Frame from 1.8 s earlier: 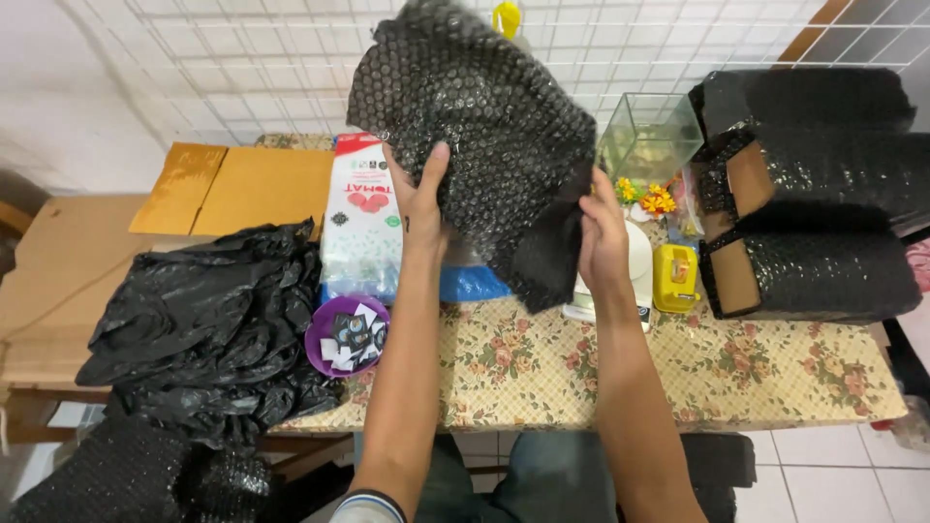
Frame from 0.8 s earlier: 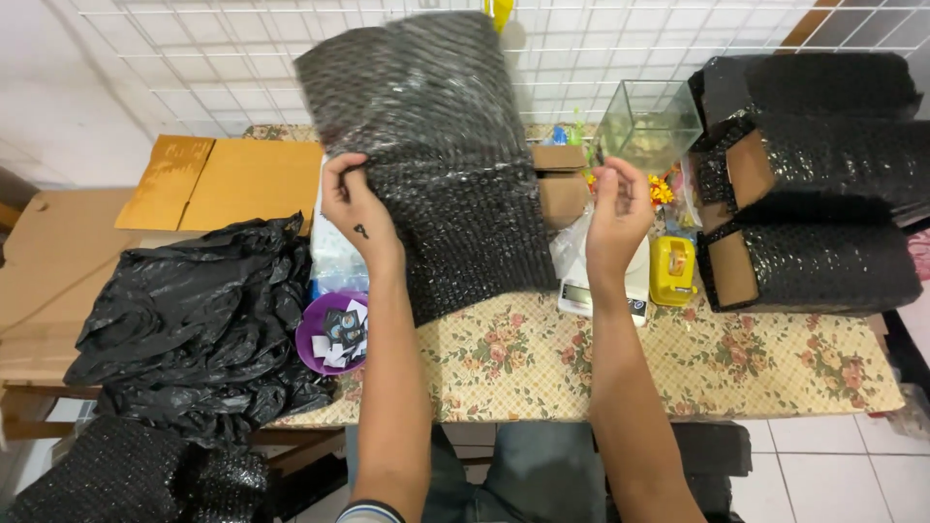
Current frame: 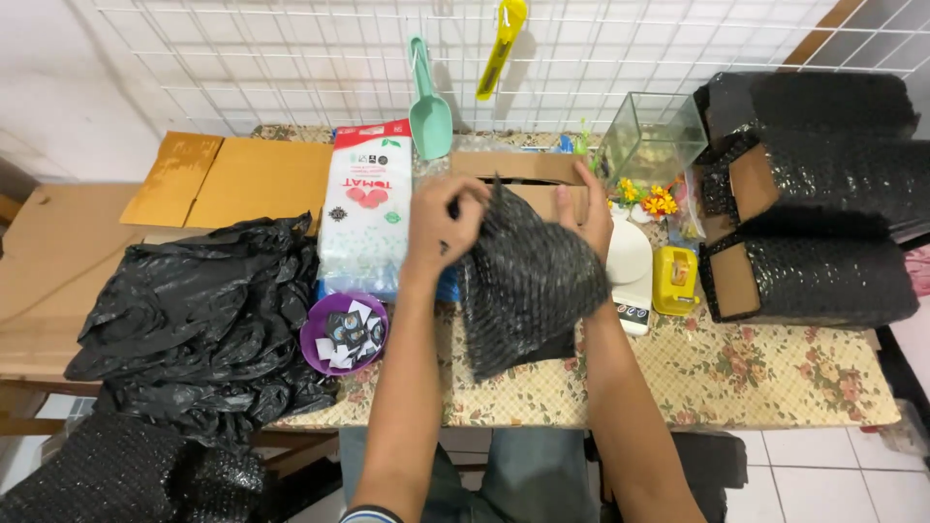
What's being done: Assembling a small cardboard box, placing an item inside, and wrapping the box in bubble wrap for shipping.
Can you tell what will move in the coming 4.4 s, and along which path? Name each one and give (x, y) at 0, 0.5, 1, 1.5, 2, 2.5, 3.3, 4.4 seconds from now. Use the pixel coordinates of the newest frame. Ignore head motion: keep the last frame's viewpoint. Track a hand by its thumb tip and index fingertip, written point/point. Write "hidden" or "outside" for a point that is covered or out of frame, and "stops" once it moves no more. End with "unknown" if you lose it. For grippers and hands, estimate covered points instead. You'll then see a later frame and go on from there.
black bubble wrap sheet: (526, 283) (530, 303) stops
left hand: (472, 193)/(491, 198) (515, 187)/(512, 181) (516, 188)/(504, 184) (519, 186)/(512, 181) (516, 184)/(514, 175) (516, 183)/(513, 175) (513, 182)/(509, 186) (504, 180)/(503, 172)
right hand: (560, 182)/(576, 158) (564, 186)/(585, 159) (564, 188)/(574, 156) (564, 187)/(566, 165) (560, 188)/(564, 170) (562, 190)/(574, 192) (550, 168)/(567, 167) (572, 180)/(590, 163)

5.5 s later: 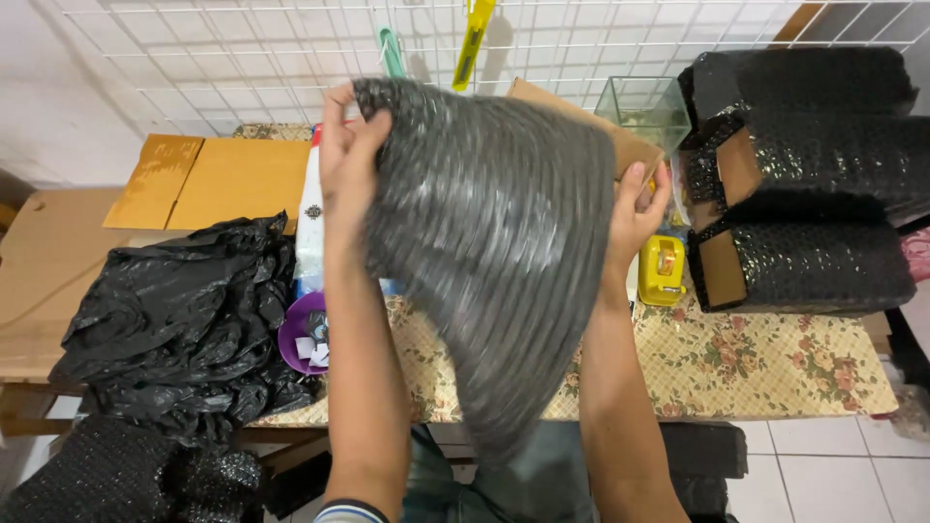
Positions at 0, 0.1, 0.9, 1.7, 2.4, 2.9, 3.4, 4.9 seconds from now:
black bubble wrap sheet: (491, 232) (502, 248) (504, 242) (485, 259) stops
small cardboard box: (603, 134) (614, 143) (600, 150) (494, 192) (491, 201) stops
left hand: (390, 114)/(373, 94) (371, 109)/(364, 98) (521, 191)/(491, 157) (383, 151)/(413, 140) (436, 160)/(443, 161) (497, 255)/(472, 205) (511, 251)/(480, 188) (490, 250)/(485, 196)
right hand: (640, 169)/(658, 159) (644, 168)/(661, 161) (662, 156)/(694, 154) (570, 168)/(579, 155) (560, 175)/(559, 159) (555, 173)/(551, 153) (559, 174)/(555, 155) (552, 178)/(554, 155)

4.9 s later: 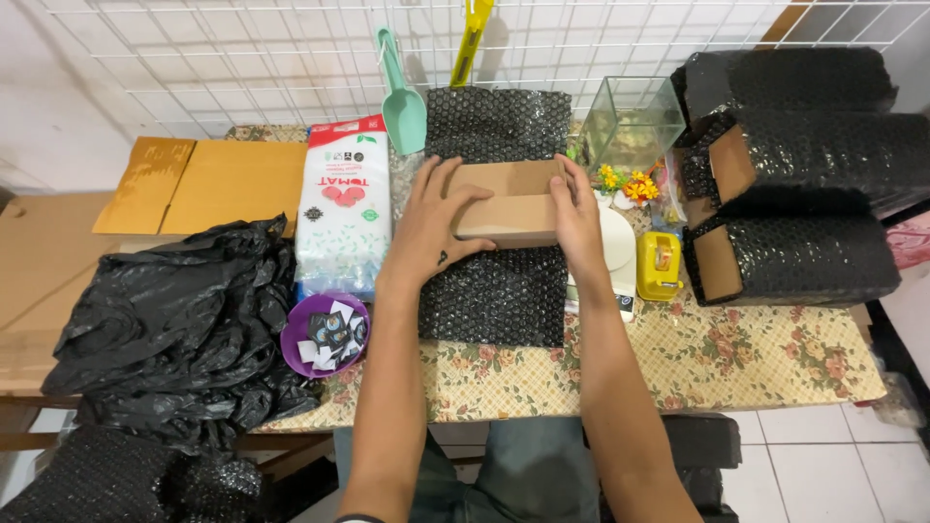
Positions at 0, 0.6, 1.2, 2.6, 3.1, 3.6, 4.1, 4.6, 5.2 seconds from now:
black bubble wrap sheet: (494, 259) (493, 259) (494, 259) (496, 256) (494, 252) (499, 236) (498, 246) stops
left hand: (494, 252)/(489, 198) (490, 248)/(490, 199) (491, 245)/(496, 197) (487, 237)/(470, 191) (493, 227)/(477, 190) (488, 219)/(491, 196) (489, 222)/(500, 207) (491, 215)/(497, 212) (493, 213)/(501, 208)
right hand: (554, 180)/(555, 156) (544, 125)/(541, 117) (541, 120)/(547, 101) (567, 188)/(561, 202) (556, 191)/(554, 190) (460, 299)/(488, 283) (484, 308)/(487, 289) (506, 223)/(509, 227) (501, 293)/(505, 287)

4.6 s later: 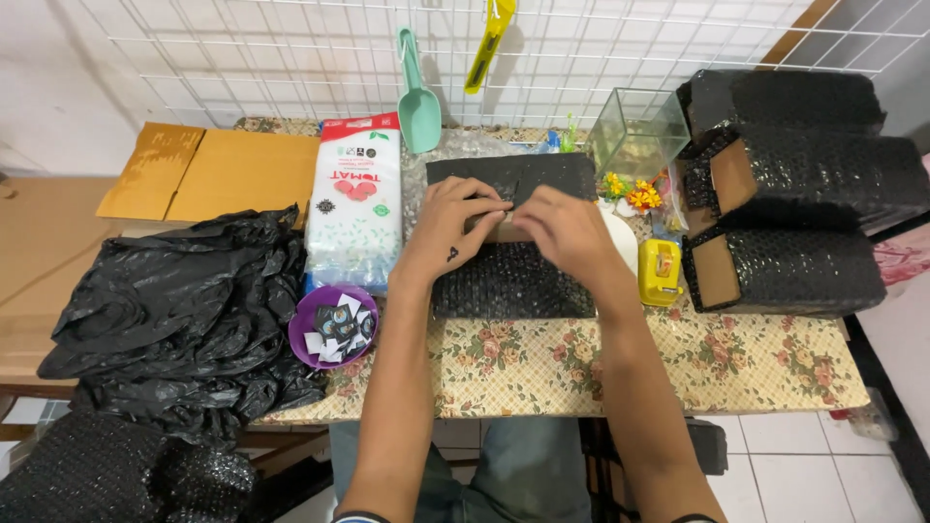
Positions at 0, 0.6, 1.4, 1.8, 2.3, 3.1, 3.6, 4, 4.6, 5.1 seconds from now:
black bubble wrap sheet: (511, 250) (510, 245) (506, 200) (509, 200) (514, 198) (513, 195) (511, 199) (508, 199) (513, 197) (511, 192)
small cardboard box: (511, 212) (516, 213) (506, 203) (509, 200) (514, 198) (513, 195) (511, 199) (508, 199) (513, 197) (511, 192)
left hand: (504, 214)/(510, 211) (505, 211)/(513, 207) (502, 205)/(502, 217) (494, 203)/(500, 200) (476, 178)/(488, 175) (524, 214)/(526, 199) (498, 200)/(505, 191) (495, 198)/(495, 188) (497, 229)/(486, 193) (489, 197)/(467, 165)
right hand: (516, 223)/(519, 226) (508, 291)/(512, 286) (512, 212)/(512, 208) (541, 196)/(559, 187) (557, 184)/(566, 179) (562, 177)/(570, 182) (546, 191)/(544, 196) (508, 207)/(514, 193) (528, 233)/(545, 185) (528, 228)/(563, 169)

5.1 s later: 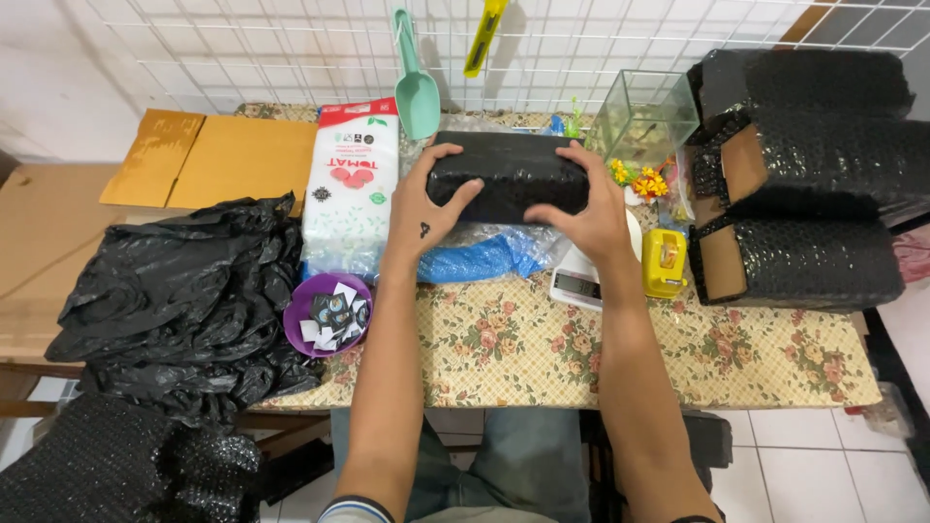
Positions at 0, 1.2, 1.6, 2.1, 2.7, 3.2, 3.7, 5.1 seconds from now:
black bubble wrap sheet: (507, 177) (498, 181) (490, 189) (487, 184) (493, 192) stops
small cardboard box: (507, 177) (498, 181) (490, 189) (487, 184) (493, 192) stops
left hand: (483, 182)/(462, 150) (445, 159)/(421, 181) (443, 166)/(417, 210) (514, 194)/(515, 177) (592, 229)/(603, 221) (654, 256)/(669, 246) (677, 259)/(678, 242) (679, 262)/(695, 254)
right hand: (524, 214)/(561, 153) (540, 161)/(541, 158) (547, 168)/(567, 167) (532, 175)/(534, 167) (613, 179)/(607, 171) (685, 248)/(680, 240) (678, 267)/(677, 272) (682, 276)/(692, 276)

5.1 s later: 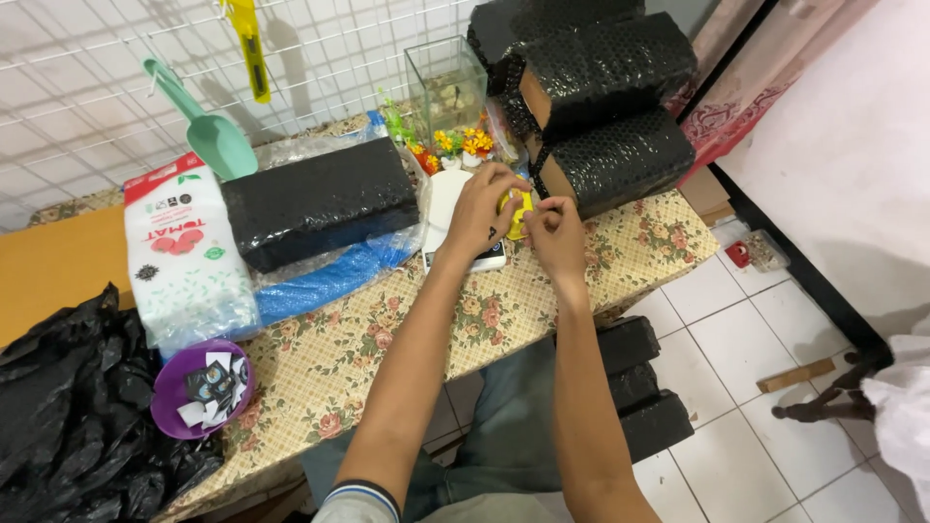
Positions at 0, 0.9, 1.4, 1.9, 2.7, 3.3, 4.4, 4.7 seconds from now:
piece of clear tape: hidden hidden (528, 219) (531, 220) (531, 220) (526, 220) (343, 193) (314, 198)
left hand: (520, 200)/(529, 188) (521, 201)/(527, 190) (521, 204)/(527, 190) (522, 200)/(524, 188) (522, 201)/(523, 188) (521, 203)/(524, 189) (334, 194)/(301, 149) (302, 198)/(247, 149)
right hand: (526, 212)/(536, 208) (527, 215)/(537, 208) (532, 218)/(534, 212) (538, 229)/(539, 215) (547, 222)/(534, 226) (528, 225)/(520, 232) (353, 187)/(344, 204) (323, 197)/(322, 214)

